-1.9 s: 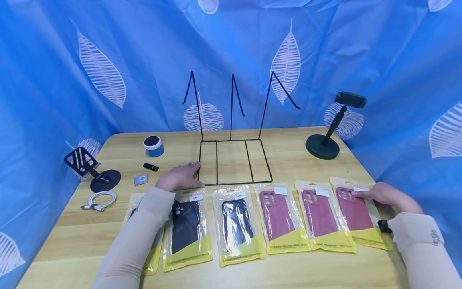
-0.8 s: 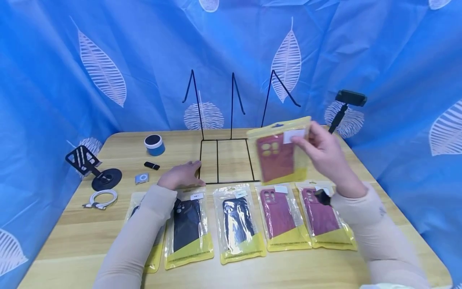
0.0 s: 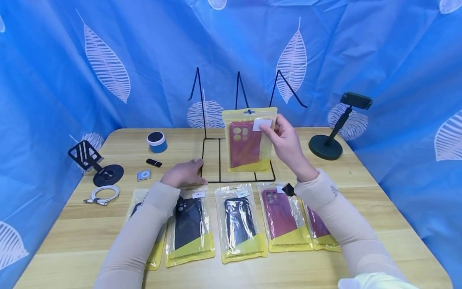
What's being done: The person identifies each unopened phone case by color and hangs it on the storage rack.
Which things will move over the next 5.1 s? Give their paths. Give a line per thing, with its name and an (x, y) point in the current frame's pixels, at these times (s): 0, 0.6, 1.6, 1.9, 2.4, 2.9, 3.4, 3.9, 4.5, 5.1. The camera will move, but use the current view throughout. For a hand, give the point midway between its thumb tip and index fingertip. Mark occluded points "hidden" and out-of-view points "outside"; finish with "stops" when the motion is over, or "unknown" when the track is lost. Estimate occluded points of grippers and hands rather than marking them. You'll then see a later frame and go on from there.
pink phone case in yellow pouch: (248, 141) (242, 120) (239, 101) stops
pink phone case in yellow pouch: (320, 225) (320, 225) (320, 225) (320, 225) (320, 225) (325, 215) (326, 218) (328, 211) (320, 208) (257, 154)
right hand: (262, 122) (255, 102) (253, 89) (265, 121) (317, 182) (326, 189) (330, 189) (331, 174) (318, 171) (279, 121)

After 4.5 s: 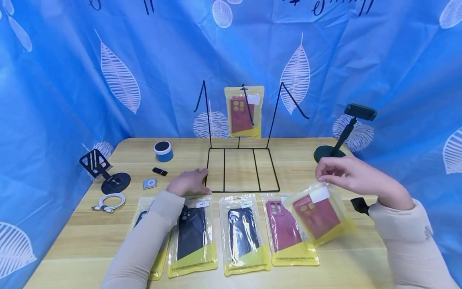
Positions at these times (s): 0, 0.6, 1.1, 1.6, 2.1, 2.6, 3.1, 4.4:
pink phone case in yellow pouch: (318, 214) (256, 166) (247, 159) (242, 144) (239, 129) (239, 124) (236, 119) (242, 116)
right hand: (321, 180) (281, 131) (271, 120) (264, 112) (260, 98) (259, 92) (257, 89) (290, 204)

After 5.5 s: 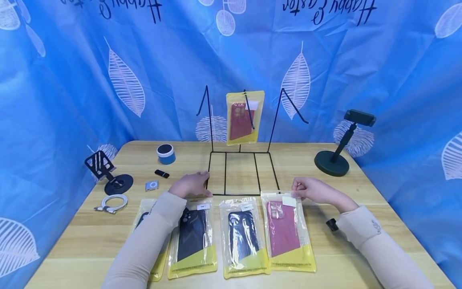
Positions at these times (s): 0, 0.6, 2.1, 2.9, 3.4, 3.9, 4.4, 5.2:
pink phone case in yellow pouch: (286, 229) (268, 189) (246, 139) (244, 122) stops
black phone case in yellow pouch: (243, 236) (243, 236) (243, 236) (243, 236) (243, 236) (243, 236) (241, 239) (258, 204)
right hand: (294, 195) (281, 159) (263, 107) (260, 94) (271, 119) (248, 206) (251, 209) (274, 174)

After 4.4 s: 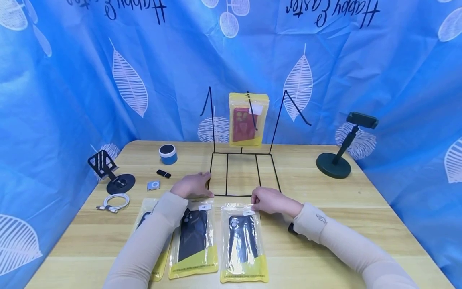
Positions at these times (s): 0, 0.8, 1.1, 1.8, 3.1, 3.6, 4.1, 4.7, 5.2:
black phone case in yellow pouch: (243, 240) (260, 205) (285, 167) (300, 151) (282, 117) stops
right hand: (253, 210) (276, 175) (310, 145) (326, 120) (301, 91) (290, 139) (272, 186) (272, 186) unknown

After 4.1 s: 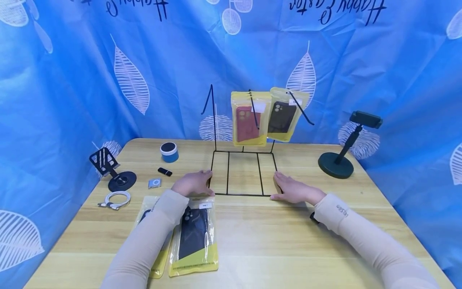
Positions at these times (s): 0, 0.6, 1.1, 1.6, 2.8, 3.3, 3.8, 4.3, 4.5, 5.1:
black phone case in yellow pouch: (194, 234) (194, 234) (193, 234) (195, 223) (211, 138) (211, 138) (215, 121) (218, 115) stops
left hand: (212, 184) (212, 183) (190, 203) (189, 190) (192, 109) (196, 107) (204, 93) (205, 87) (204, 84) (176, 141)

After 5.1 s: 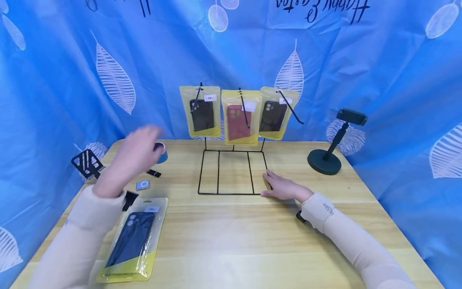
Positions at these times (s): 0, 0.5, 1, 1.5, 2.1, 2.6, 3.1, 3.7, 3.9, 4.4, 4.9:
black phone case in yellow pouch: (135, 238) (134, 239) (132, 242) (163, 225) (193, 167) (193, 139) (194, 143) (199, 128) (201, 123) (200, 120) (204, 120)
left hand: (162, 142) (137, 208) (135, 208) (159, 190) (177, 137) (181, 111) (186, 110) (188, 92) (189, 89) (190, 85) unknown

